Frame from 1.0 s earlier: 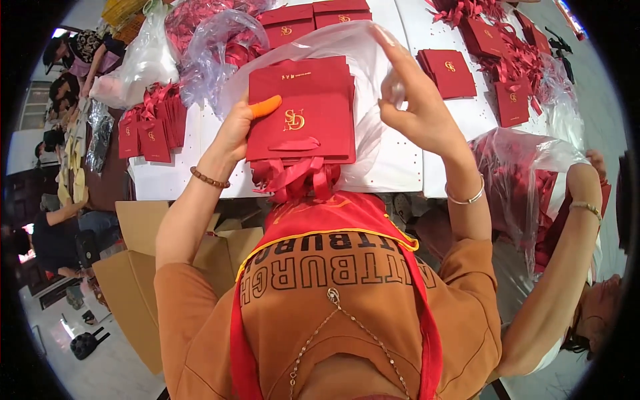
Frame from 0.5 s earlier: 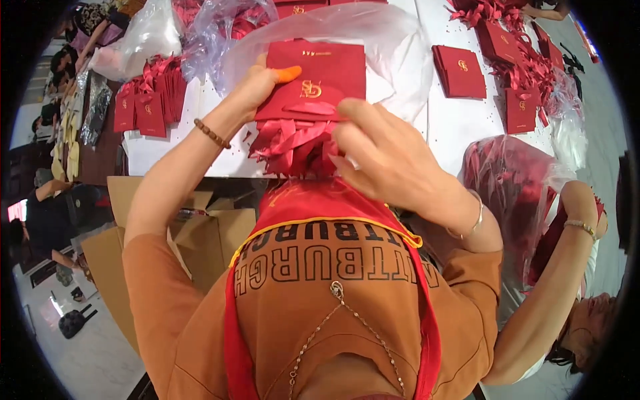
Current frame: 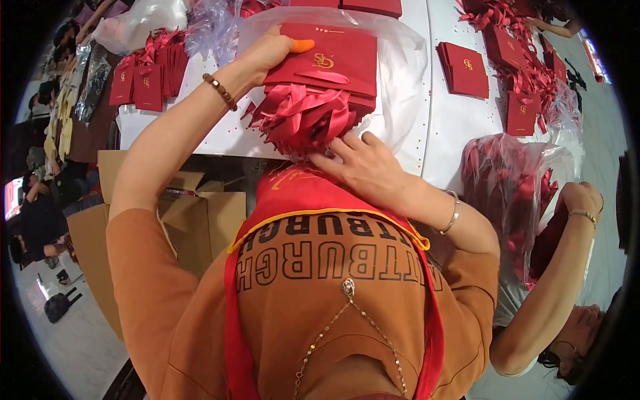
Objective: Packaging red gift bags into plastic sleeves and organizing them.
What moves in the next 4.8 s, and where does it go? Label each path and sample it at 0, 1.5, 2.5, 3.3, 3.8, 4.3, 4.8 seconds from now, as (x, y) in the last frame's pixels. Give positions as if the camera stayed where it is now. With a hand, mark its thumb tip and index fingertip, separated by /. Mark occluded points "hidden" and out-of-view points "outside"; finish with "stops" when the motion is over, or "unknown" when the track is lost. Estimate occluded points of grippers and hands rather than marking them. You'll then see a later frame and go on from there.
stack of red gift bags with ribbons: (320, 78) (311, 87) (295, 112) (300, 108) (300, 108) (297, 108) (293, 107)
clear plastic sleeve: (385, 75) (317, 113) (293, 95) stops
stack of red gift bags with ribbons: (157, 76) (157, 76) (161, 77) (173, 66) (179, 64) (182, 63) (184, 77)
left hand: (311, 43)/(301, 32) (310, 54)/(314, 46) (145, 98)/(135, 110) (165, 78)/(150, 79) (174, 74)/(153, 80) (174, 71)/(170, 69) (188, 89)/(171, 63)
right hand: (342, 165)/(332, 152) (375, 65)/(353, 15) (326, 112)/(329, 60) (327, 113)/(334, 62) (329, 114)/(332, 63) (326, 114)/(329, 62) (323, 114)/(328, 61)

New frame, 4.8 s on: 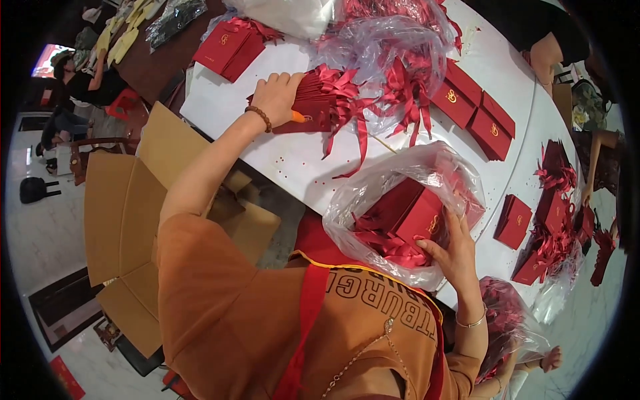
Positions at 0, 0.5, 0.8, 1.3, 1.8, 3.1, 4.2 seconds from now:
clear plastic sleeve: (408, 208) (407, 212) (408, 210) (408, 210) (411, 212) (466, 247) (491, 244)
stack of red gift bags with ribbons: (305, 100) (317, 98) (324, 91) (323, 95) (332, 87) (456, 227) (465, 254)
left hand: (302, 114)/(299, 75) (315, 96)/(306, 72) (316, 104)/(305, 88) (331, 115)/(286, 85) (306, 95)/(288, 82) (420, 186)/(436, 158) (437, 207)/(456, 174)
right hand: (422, 243)/(447, 202) (423, 243)/(449, 204) (425, 246)/(451, 205) (425, 247)/(454, 206) (423, 246)/(451, 204) (502, 219)/(525, 174) (518, 202)/(537, 153)

